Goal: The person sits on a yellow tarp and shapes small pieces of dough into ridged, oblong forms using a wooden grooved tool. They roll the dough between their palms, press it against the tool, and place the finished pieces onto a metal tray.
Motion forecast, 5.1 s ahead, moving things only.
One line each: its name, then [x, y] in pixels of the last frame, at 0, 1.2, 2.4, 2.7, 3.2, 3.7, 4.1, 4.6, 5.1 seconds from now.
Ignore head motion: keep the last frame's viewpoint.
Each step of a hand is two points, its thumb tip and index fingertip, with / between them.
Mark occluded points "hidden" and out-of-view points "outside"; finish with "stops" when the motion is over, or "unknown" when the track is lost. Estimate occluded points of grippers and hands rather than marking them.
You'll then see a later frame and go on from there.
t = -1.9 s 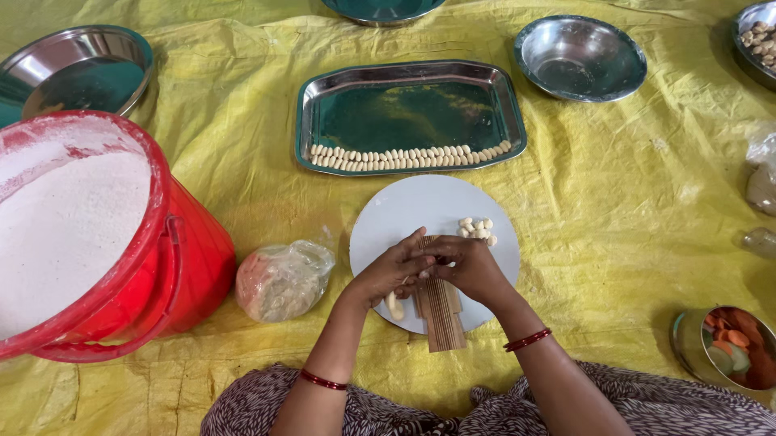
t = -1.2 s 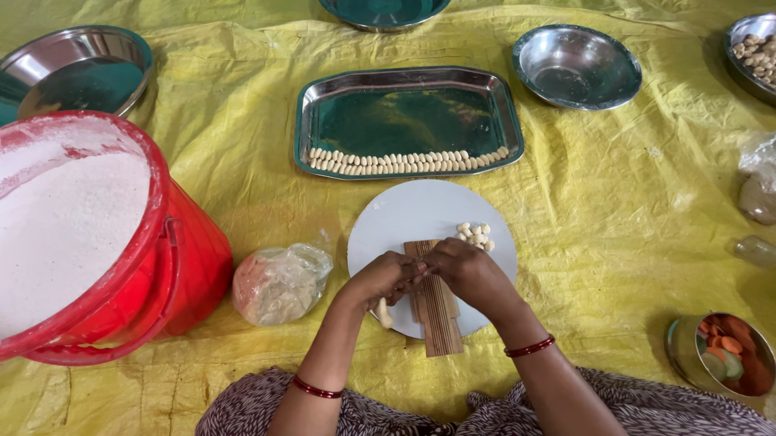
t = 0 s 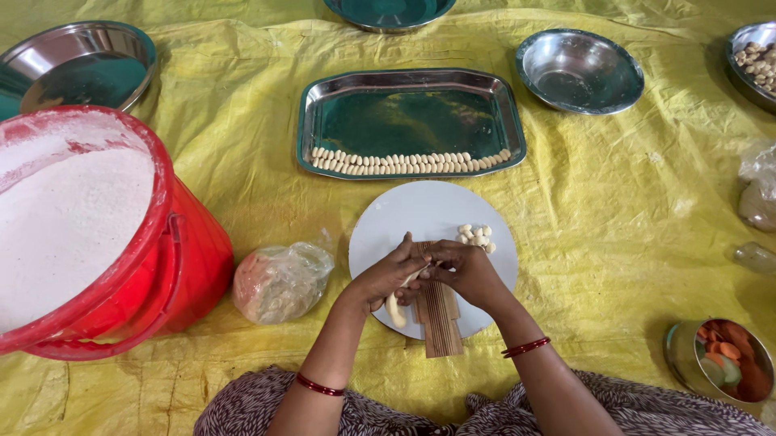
rope of pale dough: [396, 303] [398, 298] [400, 293] [394, 294] [395, 294] [392, 277] [394, 294] [387, 292] [392, 296]
left hand: [426, 257]/[409, 238] [431, 260]/[425, 275] [438, 263]/[425, 283] [432, 257]/[430, 281] [433, 262]/[419, 277] [413, 240]/[428, 240] [433, 260]/[435, 246] [427, 260]/[418, 280] [433, 264]/[415, 277]
right hand: [426, 274]/[420, 254] [450, 265]/[444, 273] [438, 261]/[439, 252] [437, 275]/[426, 261] [448, 265]/[448, 272] [474, 240]/[486, 239] [429, 277]/[420, 251] [434, 267]/[426, 252] [437, 271]/[443, 275]

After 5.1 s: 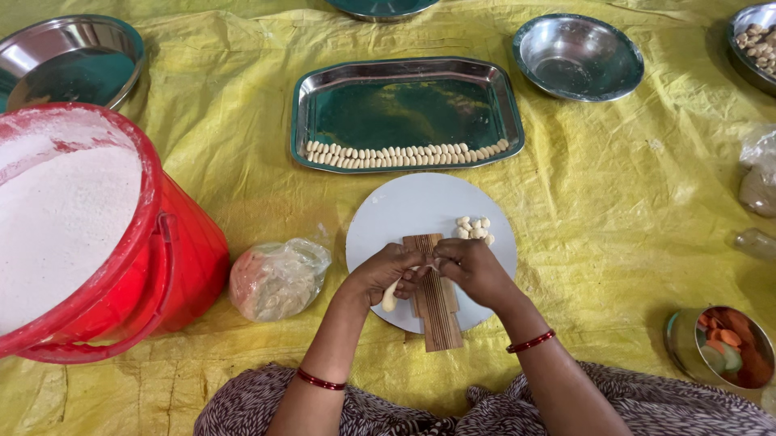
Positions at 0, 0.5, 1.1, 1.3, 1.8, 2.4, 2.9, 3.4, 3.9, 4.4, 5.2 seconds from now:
rope of pale dough: [392, 291] [385, 269] [394, 287] [391, 283] [387, 289] [376, 269] [399, 278] [409, 278] [399, 282] [387, 288] [416, 253]
left hand: [432, 257]/[415, 271] [406, 228]/[406, 248] [430, 255]/[431, 237] [430, 252]/[428, 270] [429, 264]/[419, 279] [395, 230]/[392, 249] [427, 251]/[436, 243] [422, 246]/[433, 263] [432, 250]/[428, 272] [429, 262]/[417, 284] [437, 255]/[436, 268]
right hand: [437, 264]/[443, 268] [480, 226]/[485, 225] [426, 269]/[417, 250] [433, 255]/[430, 245] [433, 268]/[430, 258] [497, 226]/[490, 235] [441, 257]/[433, 236] [428, 261]/[425, 247] [430, 255]/[426, 243] [431, 268]/[415, 254] [443, 263]/[443, 265]

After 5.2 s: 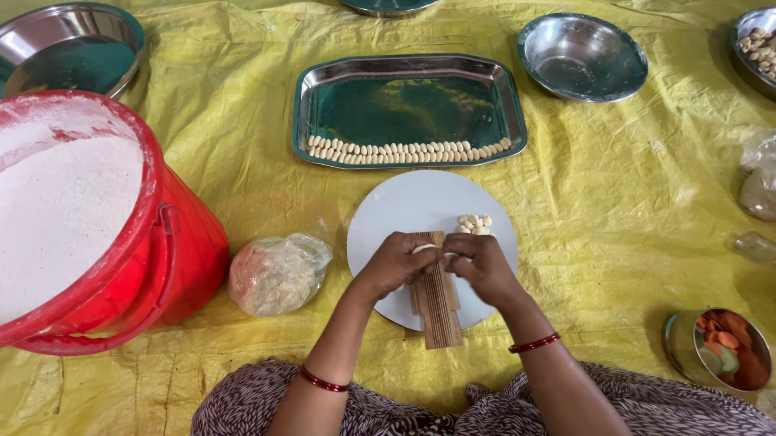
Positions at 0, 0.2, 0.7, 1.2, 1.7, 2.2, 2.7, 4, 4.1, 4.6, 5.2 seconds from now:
rope of pale dough: [418, 251] [403, 256] [402, 263] [405, 269] [404, 275] [390, 284] [397, 283] [406, 274] [404, 274] [398, 276] [392, 250]
left hand: [440, 253]/[439, 267] [425, 234]/[427, 249] [427, 230]/[436, 240] [433, 243]/[425, 220] [436, 245]/[444, 250] [430, 261]/[424, 277] [434, 253]/[417, 272] [432, 254]/[426, 274] [431, 254]/[423, 275] [427, 253]/[415, 271] [403, 224]/[413, 242]
right hand: [445, 262]/[445, 264] [515, 220]/[503, 240] [491, 219]/[496, 212] [463, 241]/[458, 222] [435, 253]/[434, 242] [434, 265]/[424, 250] [452, 254]/[449, 269] [432, 255]/[429, 243] [432, 260]/[426, 242] [435, 264]/[434, 260] [496, 224]/[501, 220]

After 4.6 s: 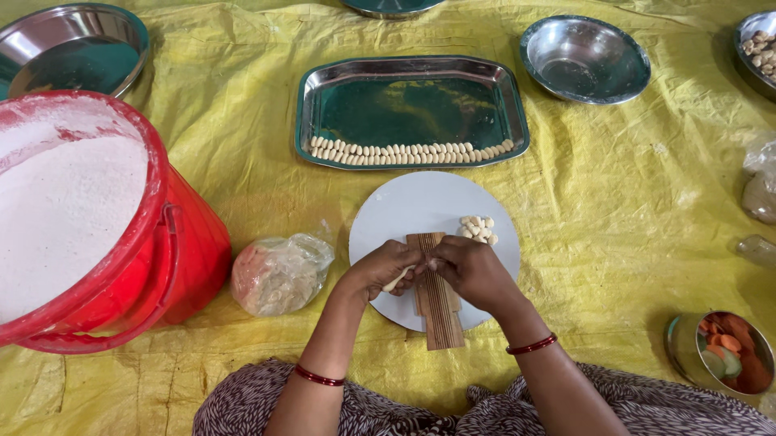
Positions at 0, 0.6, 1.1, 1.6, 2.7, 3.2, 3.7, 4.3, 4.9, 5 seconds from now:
rope of pale dough: [399, 277] [393, 251] [409, 276] [408, 273] [379, 249] [408, 269] [410, 272] [407, 273] [389, 244] [395, 242]
left hand: [428, 254]/[416, 272] [405, 225]/[414, 244] [433, 249]/[427, 230] [432, 254]/[429, 274] [390, 224]/[395, 239] [427, 251]/[427, 234] [431, 256]/[427, 273] [436, 260]/[420, 278] [397, 217]/[410, 226] [404, 221]/[412, 219]
right hand: [436, 265]/[435, 262] [498, 225]/[503, 221] [433, 273]/[424, 245] [433, 252]/[430, 245] [508, 222]/[509, 225] [451, 251]/[444, 231] [433, 253]/[431, 241] [435, 266]/[435, 257] [502, 224]/[500, 229] [491, 224]/[497, 225]

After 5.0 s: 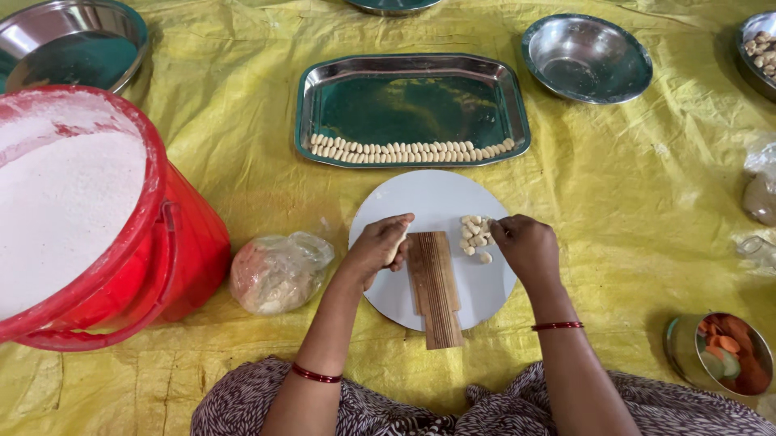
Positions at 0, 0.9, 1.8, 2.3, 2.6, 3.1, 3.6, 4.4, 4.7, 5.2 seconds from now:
rope of pale dough: [396, 243] [422, 265] [416, 279] [420, 266] [433, 268] [414, 237] [431, 260] [428, 259] [430, 264] [402, 227]
left hand: [405, 222]/[414, 220] [434, 263]/[442, 259] [436, 255]/[442, 270] [439, 259]/[427, 280] [444, 258]/[435, 272] [421, 222]/[435, 233] [442, 248]/[442, 234] [438, 259]/[435, 276] [434, 259]/[415, 275] [405, 217]/[407, 239]
right hand: [492, 226]/[499, 227] [442, 256]/[444, 246] [443, 260]/[432, 246] [439, 266]/[440, 260] [451, 263]/[450, 273] [493, 230]/[498, 226] [437, 269]/[428, 240] [440, 265]/[433, 250] [441, 272]/[444, 269] [509, 224]/[498, 232]

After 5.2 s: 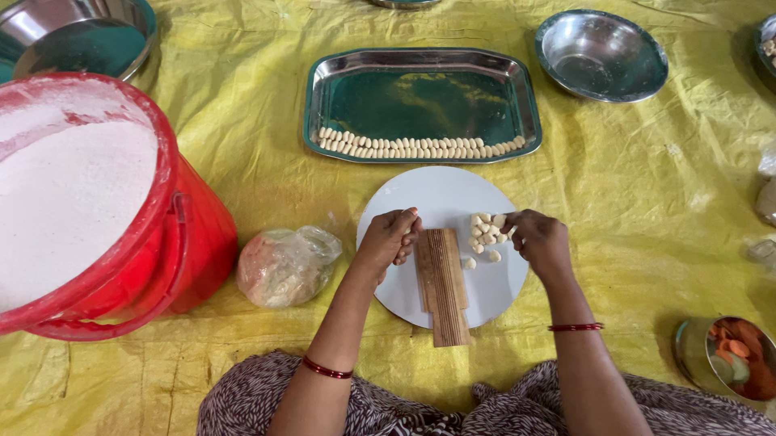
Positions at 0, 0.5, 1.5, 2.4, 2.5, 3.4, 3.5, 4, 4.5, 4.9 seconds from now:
rope of pale dough: [411, 220] [426, 248] [433, 259] hidden hidden hidden hidden hidden hidden hidden
left hand: [414, 210]/[416, 233] [438, 236]/[432, 221] [437, 250]/[428, 269] [402, 212]/[395, 230] [403, 213]/[396, 231] [402, 213]/[394, 231] [402, 213]/[394, 231] [408, 215]/[409, 233] [425, 226]/[429, 245] [421, 223]/[426, 241]
right hand: [519, 220]/[507, 228] [476, 235]/[469, 215] [439, 267]/[433, 249] [487, 236]/[492, 209] [484, 233]/[487, 203] [486, 237]/[498, 196] [493, 220]/[507, 186] [505, 206]/[509, 198] [478, 189]/[478, 183] [473, 213]/[474, 200]

